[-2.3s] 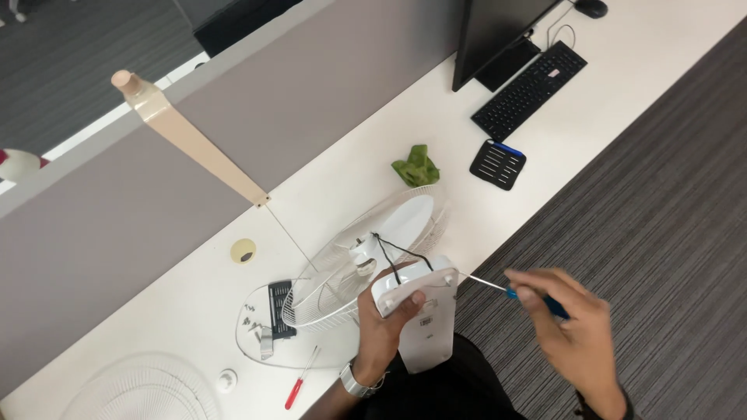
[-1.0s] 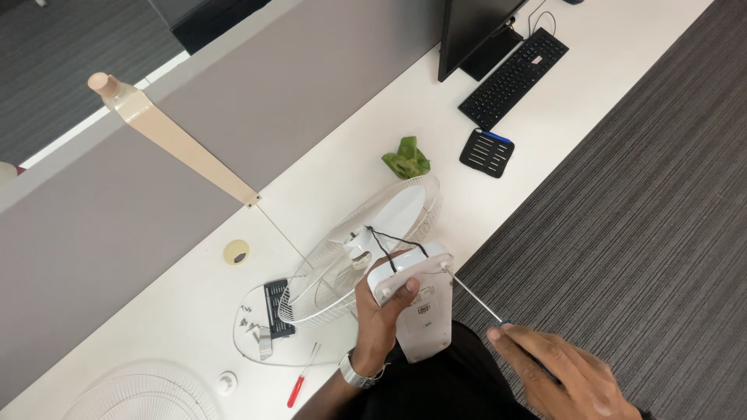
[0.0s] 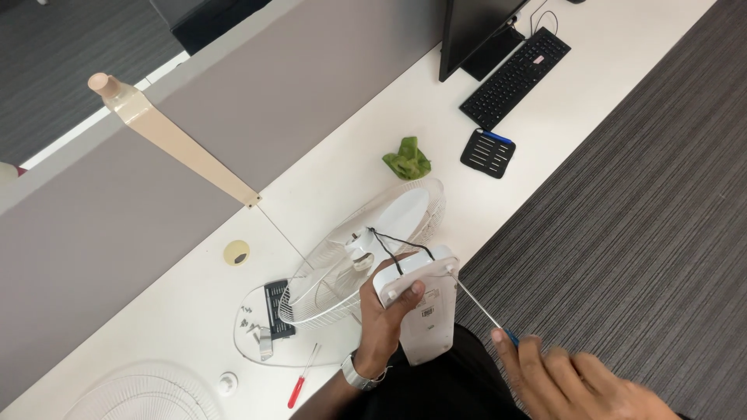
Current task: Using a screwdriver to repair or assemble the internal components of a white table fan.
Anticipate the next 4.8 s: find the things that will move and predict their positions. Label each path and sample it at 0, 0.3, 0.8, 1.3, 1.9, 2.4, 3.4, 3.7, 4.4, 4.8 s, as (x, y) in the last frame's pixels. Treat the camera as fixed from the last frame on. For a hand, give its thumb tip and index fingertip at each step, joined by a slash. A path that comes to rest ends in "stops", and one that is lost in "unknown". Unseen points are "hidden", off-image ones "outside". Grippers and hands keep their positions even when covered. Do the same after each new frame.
blue-handled screwdriver: (509, 335) (508, 334) (508, 332) (506, 331) (498, 328) (499, 328) (503, 314) (509, 309) (503, 305) (499, 291)
left hand: (421, 284)/(416, 259) (419, 284)/(417, 262) (421, 286)/(422, 274) (419, 283)/(422, 268) (416, 282)/(421, 269) (415, 281)/(418, 270) (424, 271)/(425, 260) (432, 269)/(432, 260) (418, 269)/(421, 263) (418, 263)/(422, 254)
right hand: (531, 370)/(503, 343) (527, 372)/(504, 344) (527, 369)/(503, 340) (526, 366)/(501, 338) (522, 362)/(495, 339) (522, 363)/(498, 339) (511, 343)/(534, 317) (524, 327)/(527, 312) (523, 342)/(503, 305) (519, 294)/(496, 280)

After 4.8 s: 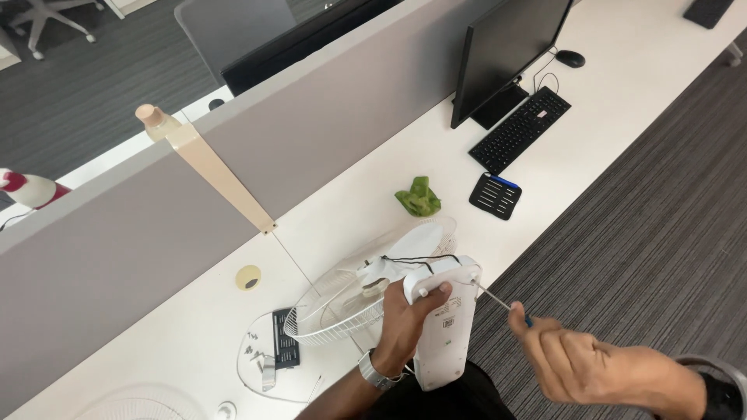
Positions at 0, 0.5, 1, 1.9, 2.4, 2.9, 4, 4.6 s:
white table fan: (414, 296) (420, 294) (427, 293) (421, 254) (402, 257) (399, 243) (387, 262) (358, 240)
blue-handled screwdriver: (524, 317) (524, 322) (539, 294) hidden hidden hidden (250, 325) (269, 321)
left hand: (446, 287)/(448, 279) (456, 288)/(459, 279) (462, 288)/(463, 280) (391, 243)/(373, 220) (376, 276)/(436, 270) (438, 280)/(399, 240) (358, 261)/(339, 224) (237, 336)/(230, 312)
right hand: (545, 321)/(522, 307) (525, 336)/(541, 317) (553, 301)/(550, 300) (443, 237)/(424, 239) (429, 218)/(411, 224) (428, 199)/(408, 203) (258, 337)/(265, 330) (272, 332)/(272, 320)

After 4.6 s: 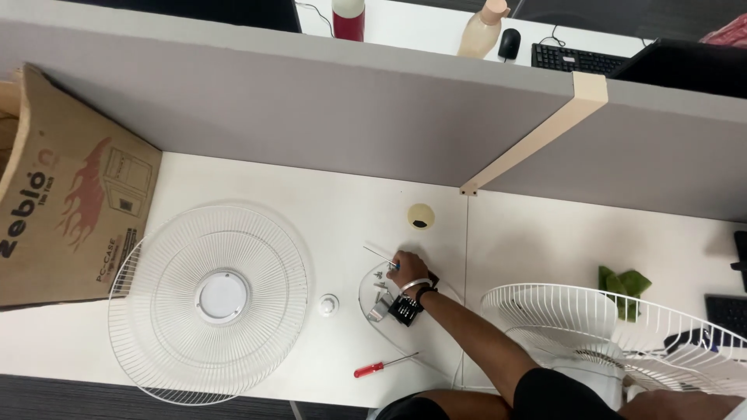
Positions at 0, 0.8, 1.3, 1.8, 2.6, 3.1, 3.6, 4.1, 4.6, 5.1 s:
white table fan: (624, 350) (665, 360) (669, 419) outside outside outside outside outside outside outside
blue-handled screwdriver: (392, 262) (438, 307) outside outside outside outside outside outside outside outside
left hand: (408, 290)/(410, 257) outside/(642, 399) outside outside outside outside outside outside outside outside
right hand: (388, 273)/(395, 264) (429, 341)/(433, 330) outside outside outside outside outside outside outside outside

